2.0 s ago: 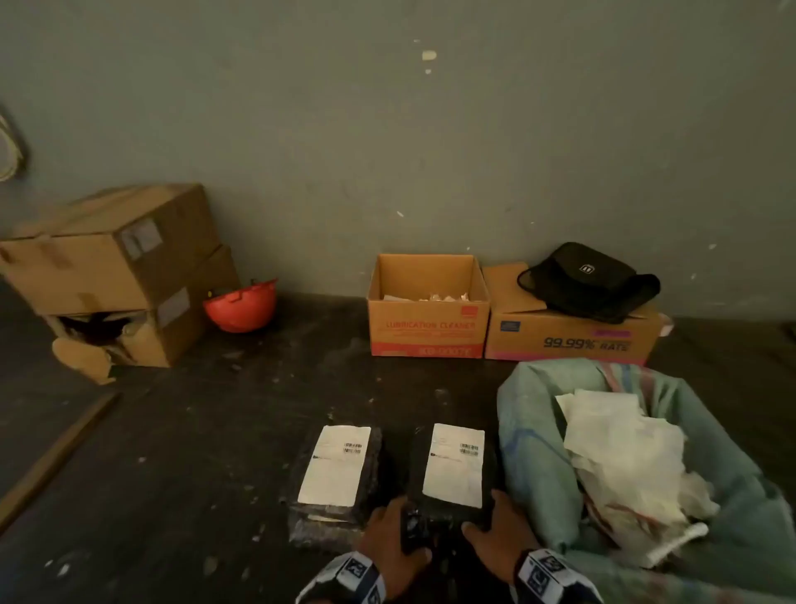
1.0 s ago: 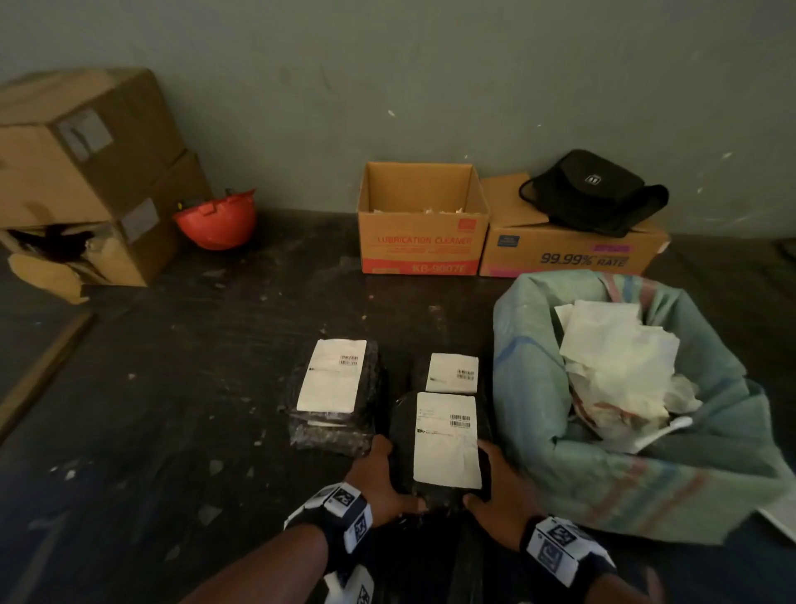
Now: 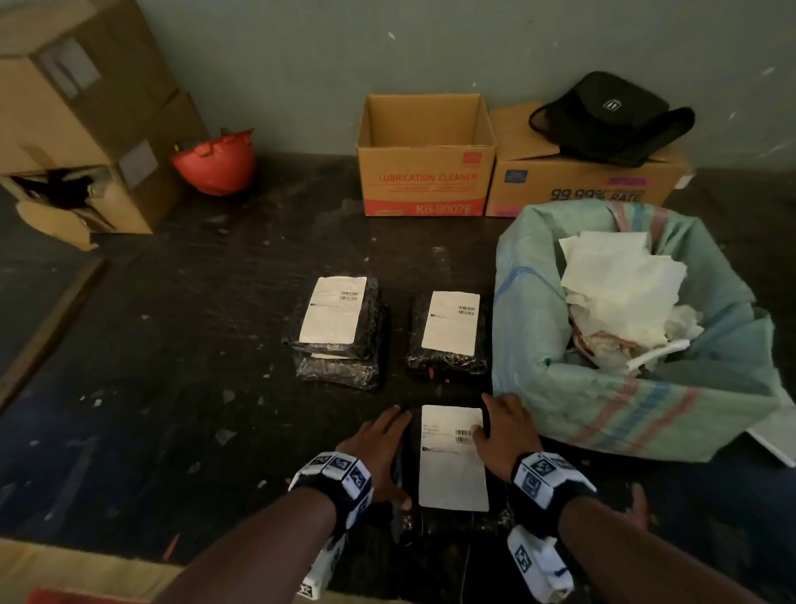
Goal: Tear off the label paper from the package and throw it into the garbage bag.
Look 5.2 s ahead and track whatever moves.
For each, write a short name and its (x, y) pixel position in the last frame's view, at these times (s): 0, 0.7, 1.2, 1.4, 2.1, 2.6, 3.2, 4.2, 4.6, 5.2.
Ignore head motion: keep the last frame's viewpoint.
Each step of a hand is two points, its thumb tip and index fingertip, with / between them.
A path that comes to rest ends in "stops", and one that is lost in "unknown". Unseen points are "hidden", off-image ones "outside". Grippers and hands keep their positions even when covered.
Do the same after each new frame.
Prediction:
white shipping label: (453, 457) (447, 456) (446, 465) (445, 468) (452, 467) (458, 472) (503, 478) (490, 460) hidden hidden
left hand: (407, 507)/(407, 408) (404, 502)/(410, 406) (403, 503)/(414, 409) (405, 503)/(413, 408) (405, 504)/(426, 415) stops
right hand: (473, 424)/(486, 392) (468, 416)/(463, 418) (472, 431)/(466, 433) (472, 429)/(466, 434) (485, 447)/(485, 422) (496, 472)/(499, 449) (541, 465)/(550, 442) (521, 436)/(524, 421) unknown

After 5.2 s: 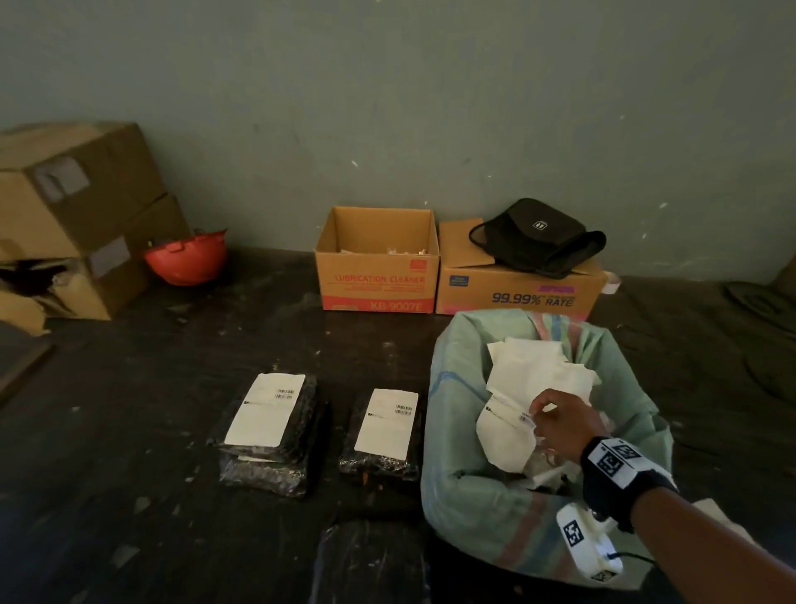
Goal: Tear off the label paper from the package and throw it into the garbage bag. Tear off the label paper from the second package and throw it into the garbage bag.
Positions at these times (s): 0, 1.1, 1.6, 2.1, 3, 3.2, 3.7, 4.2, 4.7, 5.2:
black bubble-wrapped package: (384, 433) (384, 433) (384, 433) (384, 433) (374, 438) (366, 448) (357, 534) (367, 596) (372, 603) (370, 602)
white shipping label: (387, 422) (387, 422) (387, 422) (387, 422) (377, 427) (367, 436) (358, 521) (363, 589) (369, 585) (360, 590)

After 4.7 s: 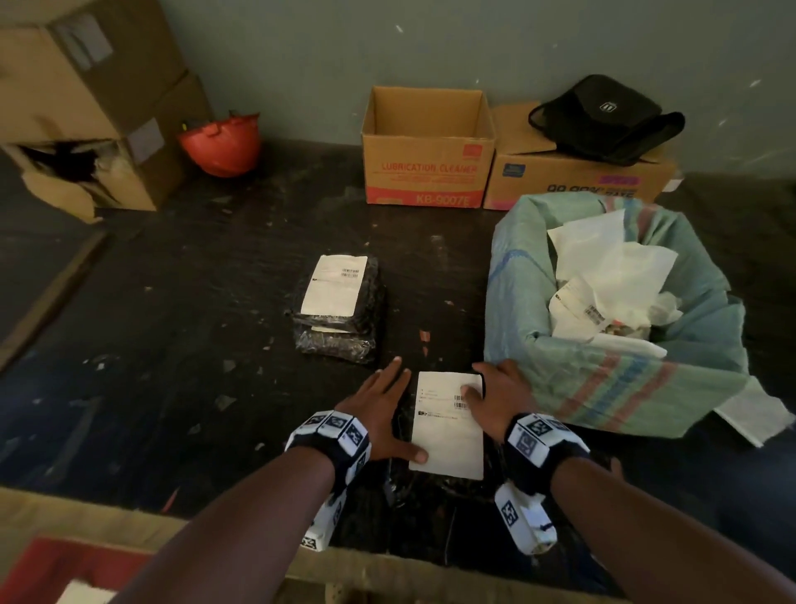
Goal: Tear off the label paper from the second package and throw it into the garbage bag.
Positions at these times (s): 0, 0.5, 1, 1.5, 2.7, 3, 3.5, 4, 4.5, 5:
white shipping label: (448, 423) (444, 424) (442, 435) (446, 439) (446, 454) (447, 453) (460, 473) (471, 473) (548, 363) (586, 317)
left hand: (422, 460)/(405, 367) (419, 457)/(403, 366) (420, 457)/(405, 367) (402, 496)/(413, 381) (403, 498)/(414, 382) stops
right hand: (466, 385)/(474, 366) (468, 386)/(466, 387) (465, 408)/(464, 410) (465, 412)/(462, 373) (490, 437)/(476, 400) (496, 449)/(486, 443) (509, 472)/(503, 471) (525, 466)/(518, 464) (613, 371)/(603, 360) (628, 332)/(630, 322)

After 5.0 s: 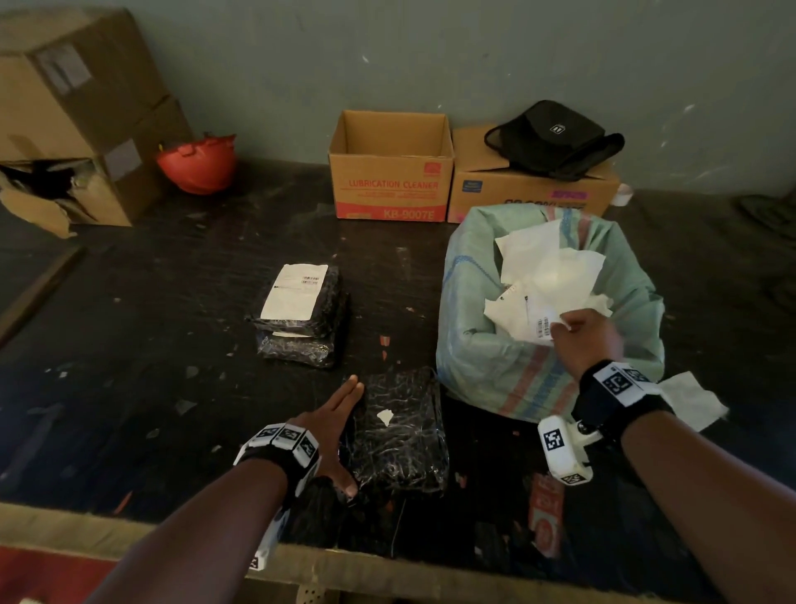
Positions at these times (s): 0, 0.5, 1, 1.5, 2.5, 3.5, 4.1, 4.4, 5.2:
small white label scrap: (384, 417) (384, 417) (384, 417) (384, 417) (386, 417) (384, 418) (413, 378) hidden hidden
right hand: (555, 326)/(559, 318) (561, 331)/(562, 316) (564, 327)/(568, 319) (399, 424)/(396, 404) (388, 422)/(388, 407) (389, 410)/(386, 411) (420, 370)/(412, 377) (498, 310)/(496, 316) (540, 325)/(533, 319)

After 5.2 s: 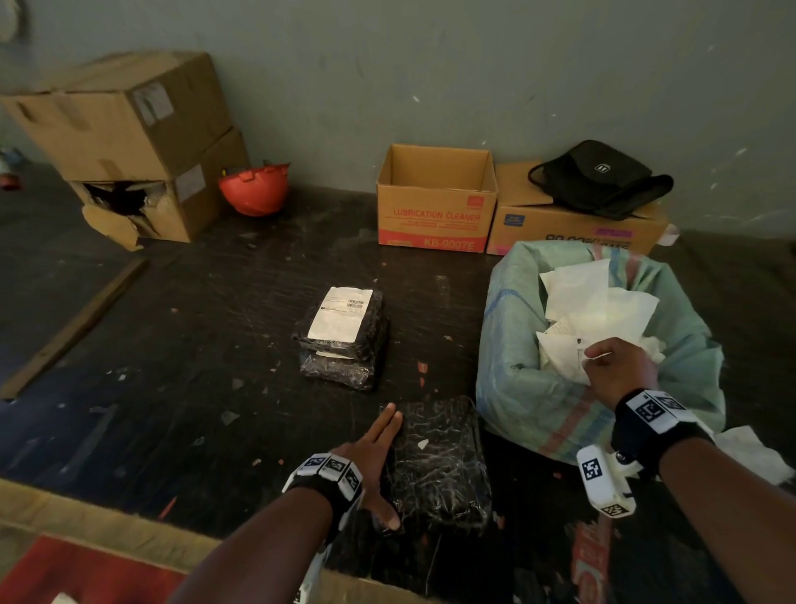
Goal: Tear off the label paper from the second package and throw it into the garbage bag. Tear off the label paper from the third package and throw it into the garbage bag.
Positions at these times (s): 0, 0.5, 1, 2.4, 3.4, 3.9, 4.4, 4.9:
left hand: (391, 525)/(401, 409) (390, 525)/(400, 409) (391, 525)/(401, 409) (315, 363)/(311, 319) (396, 458)/(413, 388) (402, 471)/(414, 395) stops
right hand: (590, 364)/(583, 358) (586, 346)/(589, 347) (594, 350)/(586, 343) (367, 322)/(374, 315) (438, 426)/(426, 422) (427, 445)/(430, 444) (431, 448)/(435, 444) (424, 451)/(432, 455)

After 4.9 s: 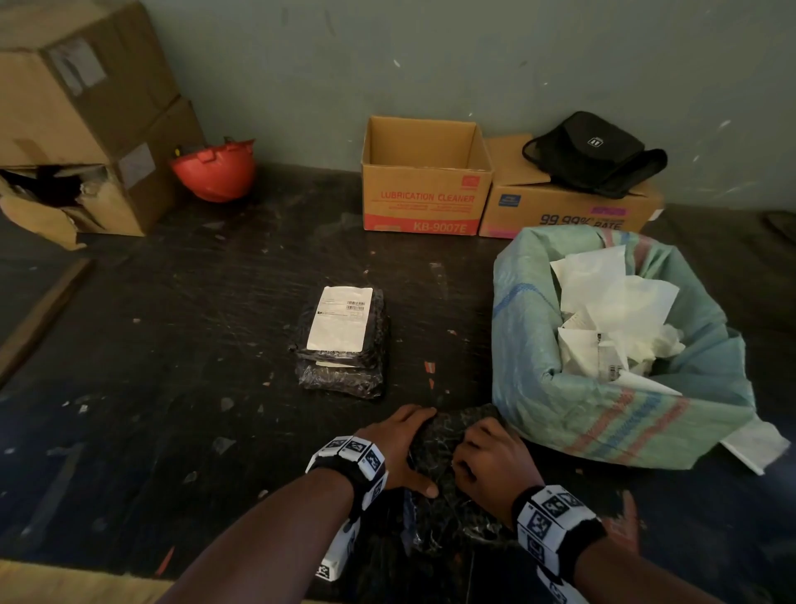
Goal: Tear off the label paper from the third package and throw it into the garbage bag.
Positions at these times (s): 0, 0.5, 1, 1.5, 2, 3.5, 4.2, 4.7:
left hand: (434, 493)/(435, 405) (435, 495)/(435, 405) (434, 495)/(435, 406) (434, 494)/(428, 403) (418, 488)/(392, 404) (419, 489)/(401, 409) stops
right hand: (458, 472)/(465, 474) (460, 461)/(467, 461) (471, 433)/(470, 439) (573, 346)/(563, 346) (612, 349)/(599, 348) (598, 348)/(591, 354) (589, 331)/(600, 338) (592, 343)/(599, 345)

